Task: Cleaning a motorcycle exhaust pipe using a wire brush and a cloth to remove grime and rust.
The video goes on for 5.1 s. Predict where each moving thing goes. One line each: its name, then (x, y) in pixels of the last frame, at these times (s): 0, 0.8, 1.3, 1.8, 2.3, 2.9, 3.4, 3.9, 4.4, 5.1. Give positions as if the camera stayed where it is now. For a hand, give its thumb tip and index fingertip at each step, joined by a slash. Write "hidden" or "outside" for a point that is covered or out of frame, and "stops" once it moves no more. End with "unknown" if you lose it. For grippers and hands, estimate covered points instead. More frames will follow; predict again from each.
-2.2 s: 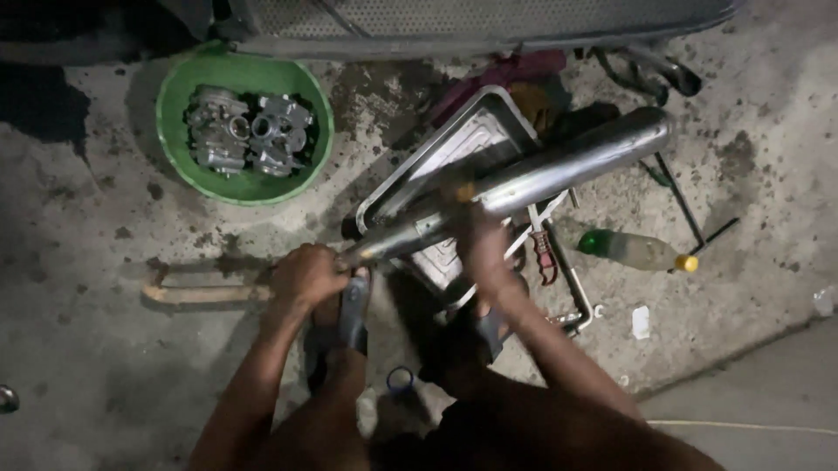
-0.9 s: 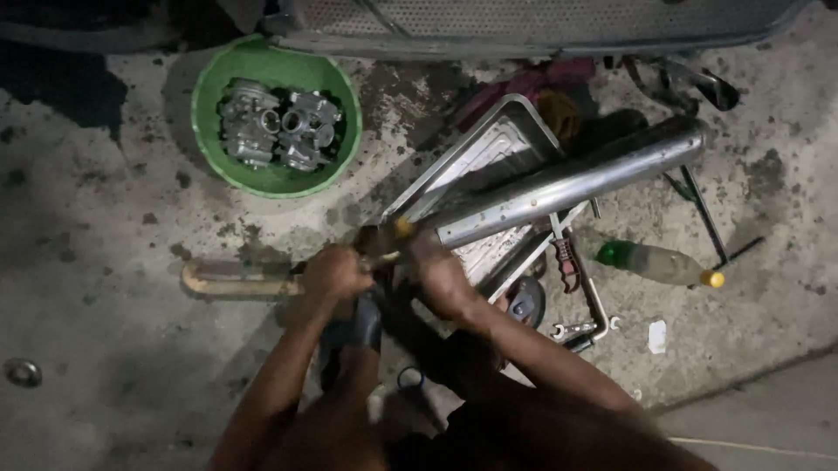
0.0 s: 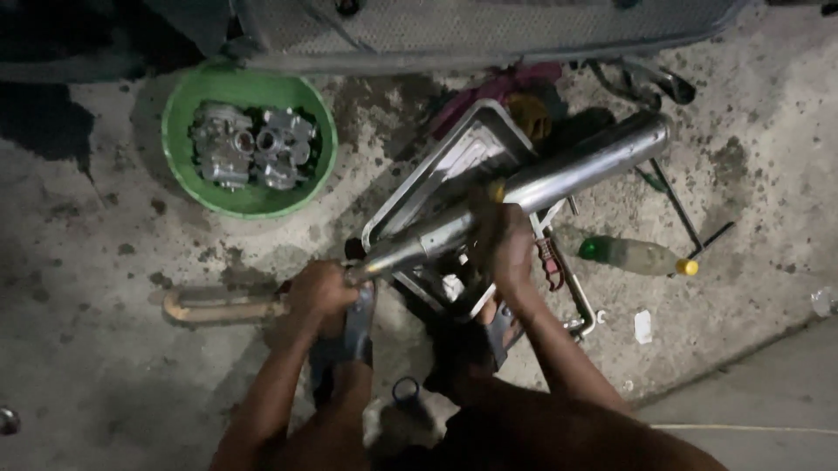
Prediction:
dirty yellow cloth: (487, 209) (451, 332) (496, 301) (496, 265) (488, 267) (541, 266) (439, 217) (464, 215) (522, 237) (518, 293)
left hand: (357, 284)/(331, 293) (353, 295)/(326, 287) (350, 298)/(329, 292) (333, 303)/(323, 294) (317, 286)/(314, 297) (339, 268)/(329, 260) (348, 264)/(338, 256) (339, 253)/(324, 238) (370, 260)/(339, 264) (352, 273)/(331, 265)
right hand: (484, 223)/(491, 212) (461, 323)/(448, 300) (528, 267)/(502, 273) (514, 216)/(500, 220) (503, 227)/(497, 234) (573, 237)/(564, 238) (451, 238)/(446, 213) (466, 235)/(477, 238) (531, 224)/(515, 221) (525, 243)/(510, 251)

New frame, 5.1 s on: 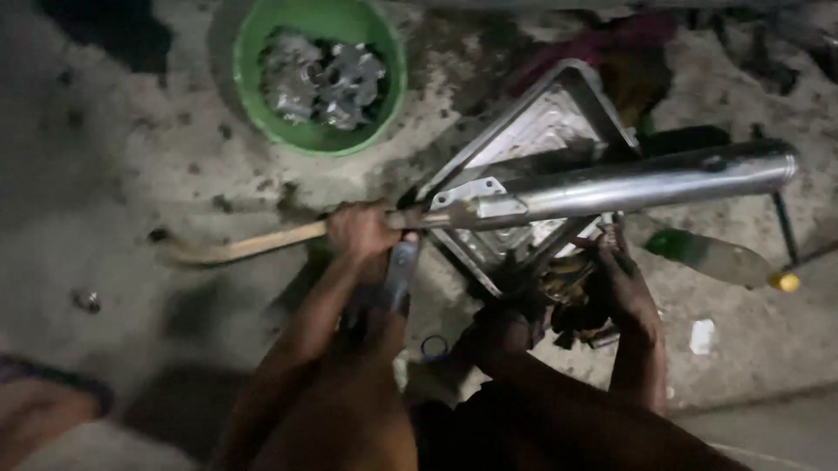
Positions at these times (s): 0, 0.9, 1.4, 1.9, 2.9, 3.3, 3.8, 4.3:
chrome motorcycle exhaust pipe: (508, 201) (500, 210) (498, 201) (505, 194) (494, 205) (444, 202) (439, 208) (440, 216)
dirty yellow cloth: (574, 296) (463, 311) (450, 311) stops
left hand: (403, 232)/(384, 219) (395, 237)/(382, 236) (404, 238)/(378, 243) (412, 237)/(383, 245) (395, 243)/(371, 241) (360, 245)/(344, 226) (364, 261)/(350, 240) (375, 262)/(364, 238)
right hand: (597, 244)/(576, 248) (482, 333)/(478, 290) (552, 284)/(564, 292) (551, 272)/(553, 276) (723, 127)/(687, 133) (641, 136)/(621, 154) (626, 131)/(611, 159) (681, 149)/(652, 161)

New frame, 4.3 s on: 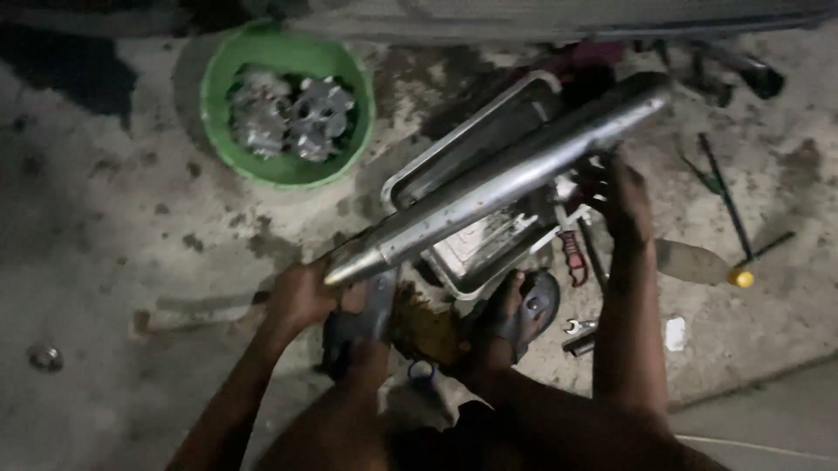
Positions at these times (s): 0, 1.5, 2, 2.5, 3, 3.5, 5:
chrome motorcycle exhaust pipe: (403, 237) (498, 203) (516, 199) (510, 201) (518, 199) (521, 199) (505, 203)
plastic bottle with yellow cap: (689, 263) (689, 263) (689, 263) (689, 263) (689, 263) (689, 263) (483, 263)
left hand: (343, 291)/(330, 268) (426, 248)/(413, 235) (446, 244)/(428, 230) (440, 238)/(429, 217) (419, 249)/(400, 226) (437, 253)/(421, 221) (427, 247)/(419, 231)
right hand: (619, 147)/(597, 160) (662, 140)/(650, 133) (664, 126)/(657, 143) (554, 236)/(561, 235) (566, 257)/(566, 260) (647, 270)/(714, 288) (490, 296)/(504, 264)

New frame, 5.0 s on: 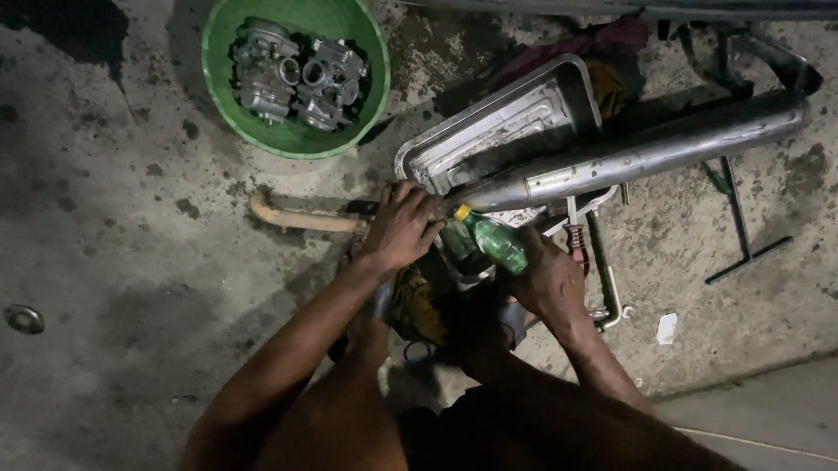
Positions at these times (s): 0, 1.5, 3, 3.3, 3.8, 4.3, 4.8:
chrome motorcycle exhaust pipe: (530, 183) (537, 181) (552, 178) (542, 178) (532, 193) (549, 180) (541, 189)
plastic bottle with yellow cap: (498, 242) (624, 254) (719, 255) stops
wire brush with red handle: (575, 229) (575, 229) (605, 239) (626, 286) (571, 221) (531, 221) (533, 214)
left hand: (444, 221)/(437, 203) (438, 219)/(438, 194) (439, 220)/(412, 215) (437, 217)/(402, 206) (431, 222)/(404, 218) (427, 237)/(403, 224) (416, 265)/(401, 251)
right hand: (502, 276)/(519, 245) (579, 260)/(624, 232) (597, 254)/(600, 261) (620, 316)/(616, 316) (554, 246)/(556, 249) (532, 256)/(534, 262) (536, 280)/(535, 295)

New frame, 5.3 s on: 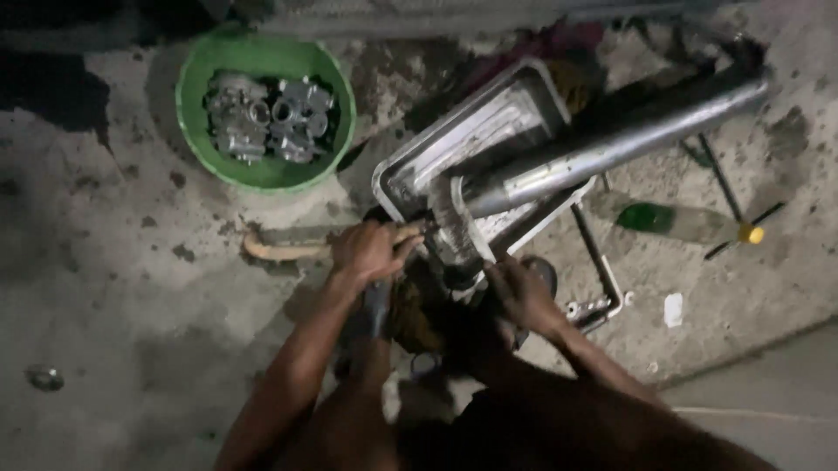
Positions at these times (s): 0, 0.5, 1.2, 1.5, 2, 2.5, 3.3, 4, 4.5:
chrome motorcycle exhaust pipe: (513, 186) (510, 184) (512, 178) (516, 182) (518, 170) (513, 170) (520, 173) (516, 164) (511, 167)
wire brush with red handle: (479, 243) (452, 235) (449, 220) (459, 236) (455, 216) (467, 249) (453, 231) (454, 216) (466, 245)
left hand: (416, 239)/(389, 241) (411, 237)/(388, 246) (423, 239)/(382, 250) (420, 228)/(378, 242) (415, 233)/(382, 237) (410, 231)/(384, 236) (405, 232)/(382, 235) (409, 239)/(388, 237) (404, 227)/(387, 225)
right hand: (486, 268)/(491, 273) (462, 267)/(465, 263) (460, 255)/(468, 257) (469, 262)/(474, 253) (457, 247)/(463, 247) (479, 278)/(487, 271) (463, 262)/(468, 261) (463, 251)/(471, 264) (471, 270)/(478, 276)

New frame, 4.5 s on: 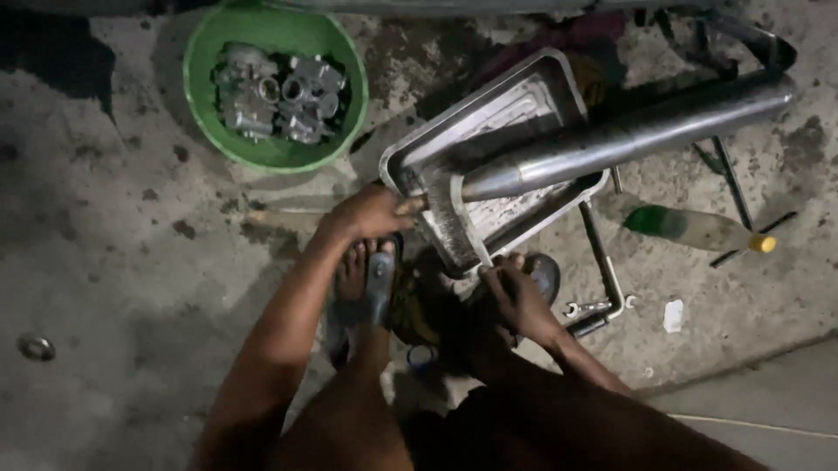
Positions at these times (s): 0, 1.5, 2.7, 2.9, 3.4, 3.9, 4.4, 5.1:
wire brush with red handle: (477, 243) (490, 248) (484, 237) (482, 228) (500, 243) (499, 236) (497, 220) (495, 220)
right hand: (481, 269)/(486, 276) (498, 266)/(502, 278) (498, 261)/(499, 278) (486, 249)/(501, 257) (514, 263)/(511, 288) (510, 261)/(514, 281) (510, 245)/(507, 264) (499, 253)/(506, 272)

